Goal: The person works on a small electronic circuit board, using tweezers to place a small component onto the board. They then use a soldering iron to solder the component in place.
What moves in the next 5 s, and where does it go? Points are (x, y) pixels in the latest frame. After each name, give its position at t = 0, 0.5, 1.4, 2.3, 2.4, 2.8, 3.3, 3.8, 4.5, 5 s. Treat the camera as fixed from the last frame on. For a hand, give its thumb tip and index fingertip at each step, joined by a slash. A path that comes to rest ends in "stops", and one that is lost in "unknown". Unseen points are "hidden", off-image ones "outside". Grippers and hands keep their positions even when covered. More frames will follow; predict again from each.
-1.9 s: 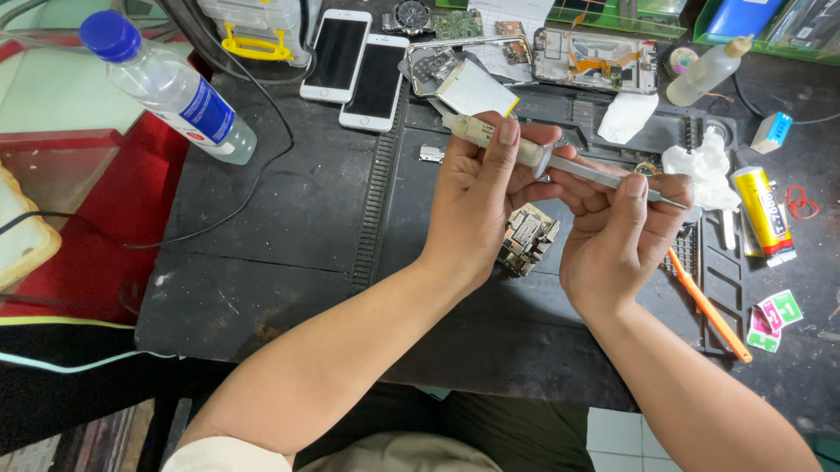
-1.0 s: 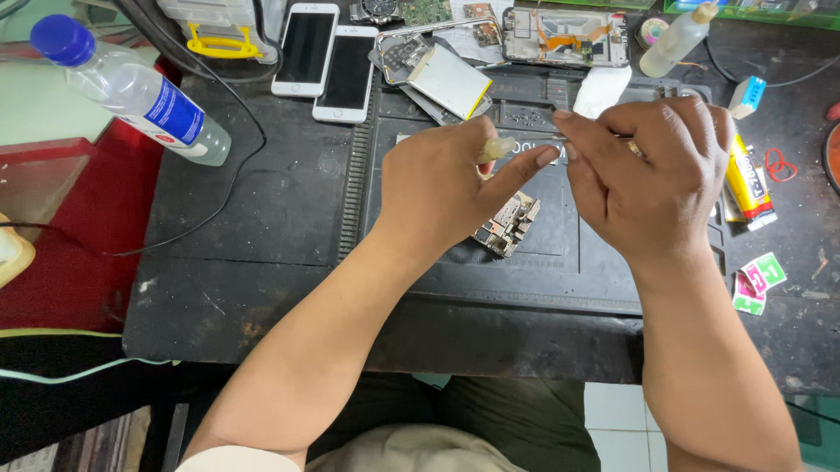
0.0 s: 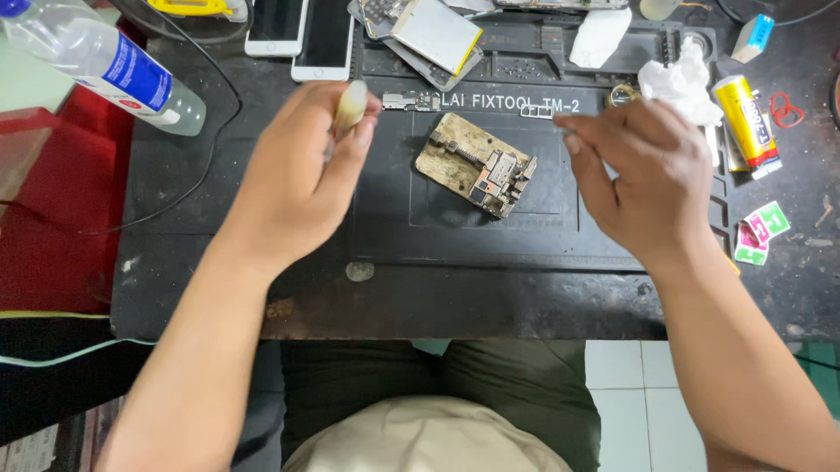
flux syringe: (349, 108) (281, 143) stops
metal tweezers: (566, 131) (530, 215) (554, 205) (526, 221) stops
left hand: (364, 124)/(373, 117) (297, 151)/(287, 139) (457, 158)/(463, 139) (455, 167)/(449, 157) stops
right hand: (576, 132)/(559, 121) (560, 226)/(538, 212) (576, 215)/(564, 214) (549, 229)/(537, 233) stops

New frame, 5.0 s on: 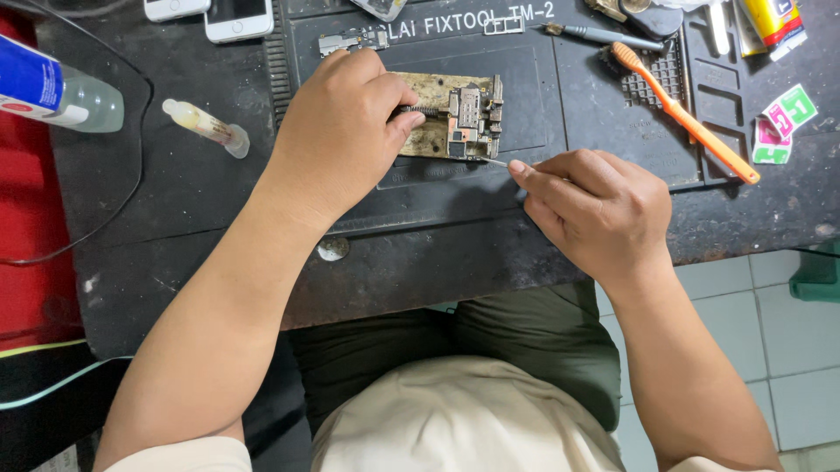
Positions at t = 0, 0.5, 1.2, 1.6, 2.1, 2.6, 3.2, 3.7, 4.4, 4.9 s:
metal tweezers: (501, 164) (513, 164) (502, 163) (506, 162) (507, 163) (603, 90) (633, 114) stops
right hand: (532, 173)/(514, 174) (539, 165)/(528, 170) (527, 172)/(518, 167) (531, 169)/(520, 163) (533, 169)/(521, 164) (626, 108)/(624, 77) (658, 195)/(641, 210) (661, 194)/(642, 211) (663, 195)/(640, 214) (668, 199)/(638, 217)

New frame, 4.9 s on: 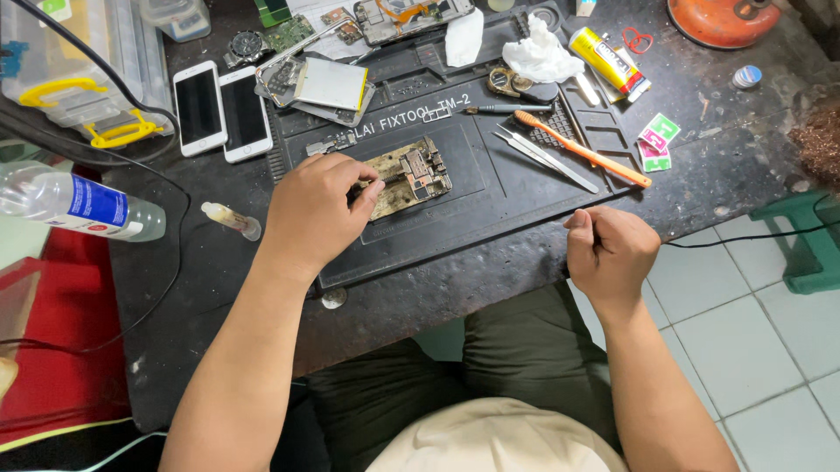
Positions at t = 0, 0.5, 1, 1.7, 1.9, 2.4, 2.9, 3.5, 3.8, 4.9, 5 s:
clamp holder with circuit board: (404, 178) (404, 178) (400, 180) (392, 170) (382, 173) stops
small round solder wick spool: hidden hidden hidden hidden hidden outside outside hidden hidden (449, 22) (421, 80)
small translucent squeeze bottle: (500, 4) (500, 4) (500, 4) (500, 4) (500, 4) (500, 4) outside outside outside outside outside
left hand: (378, 186)/(373, 184) (382, 188)/(375, 177) (388, 193)/(388, 175) (405, 202)/(395, 198) (388, 181)/(385, 179) (388, 184)/(365, 192) (391, 186)/(375, 180) (392, 185)/(378, 179) (392, 186)/(378, 179) (361, 164)/(322, 104) (366, 165)/(328, 107)
right hand: (584, 212)/(571, 232) (591, 213)/(574, 234) (591, 213)/(586, 240) (580, 215)/(578, 241) (581, 206)/(582, 239) outside outside outside outside (435, 51)/outside (411, 98)/(429, 40)

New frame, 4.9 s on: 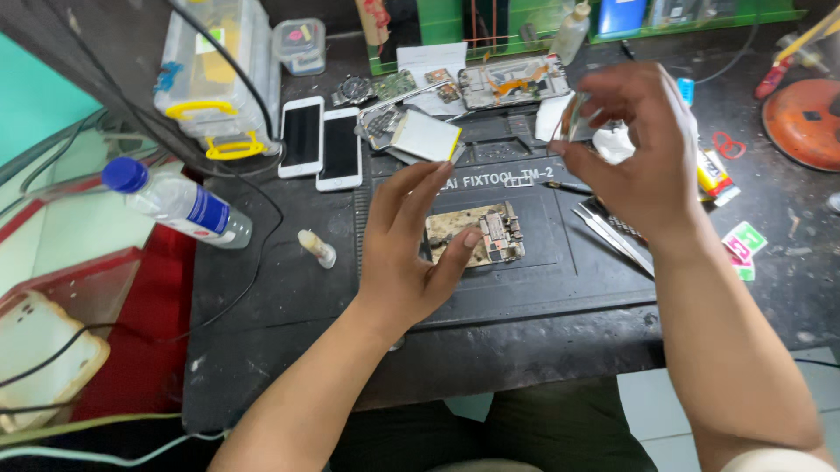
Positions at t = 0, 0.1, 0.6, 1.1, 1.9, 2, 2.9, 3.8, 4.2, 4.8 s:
small round solder wick spool: (574, 117) (537, 163) (501, 218) (496, 211) (493, 209) (489, 211) (490, 216) (488, 222) (488, 220) (490, 206)
left hand: (472, 233)/(451, 175) (477, 235)/(456, 179) (483, 232)/(479, 219) (488, 228)/(474, 220) (472, 224)/(468, 211) (467, 225)/(467, 209) (470, 228)/(478, 216) (471, 233)/(479, 229) (482, 234)/(474, 224) (485, 227)/(468, 211)
right hand: (553, 139)/(586, 88) (522, 176)/(556, 133) (496, 242)/(508, 209) (511, 221)/(521, 191) (502, 217)/(497, 192) (497, 216)/(495, 200) (485, 229)/(497, 216) (486, 234)/(493, 227) (491, 224)/(503, 224) (504, 204)/(504, 203)

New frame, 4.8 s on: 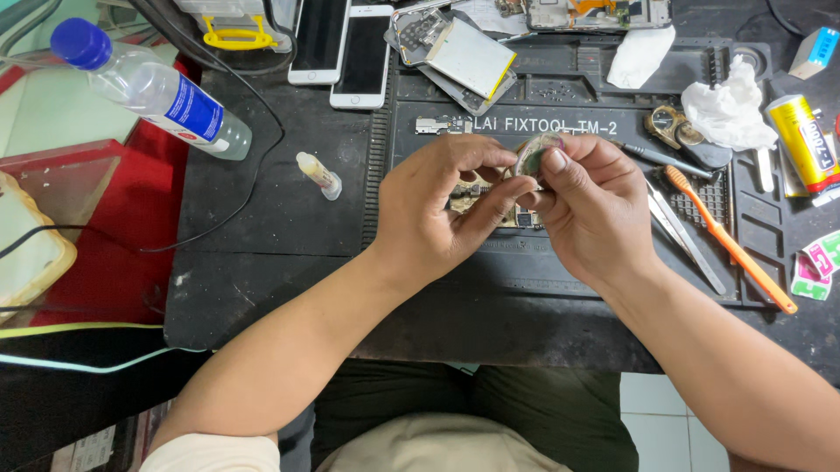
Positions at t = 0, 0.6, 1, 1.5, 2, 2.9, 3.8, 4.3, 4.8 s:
small round solder wick spool: (535, 157) (513, 170) (515, 166) (531, 157) (517, 170) (495, 194) hidden hidden hidden
left hand: (524, 184)/(508, 160) (497, 166)/(506, 155) (488, 158)/(501, 141) (501, 172)/(509, 143) (496, 166)/(490, 102) (485, 197)/(473, 224) (501, 175)/(475, 205) (503, 186)/(472, 217) (509, 190)/(479, 217)
right hand: (552, 158)/(552, 157) (526, 179)/(523, 144) (529, 171)/(533, 154) (545, 159)/(543, 147) (520, 179)/(528, 155) (528, 184)/(528, 138) (545, 144)/(544, 163) (530, 172)/(530, 184) (530, 186)/(526, 191)

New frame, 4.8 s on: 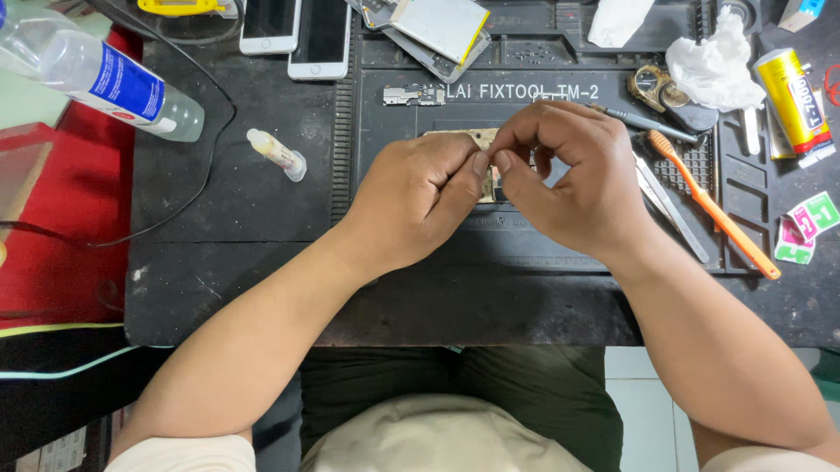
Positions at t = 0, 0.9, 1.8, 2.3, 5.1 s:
left hand: (480, 160)/(450, 192) (480, 159)/(446, 198) (470, 152)/(441, 193) (470, 153)/(440, 195) (438, 131)/(432, 152)
right hand: (504, 155)/(499, 161) (538, 126)/(530, 130) (552, 107)/(529, 128) (612, 61)/(591, 124) outside

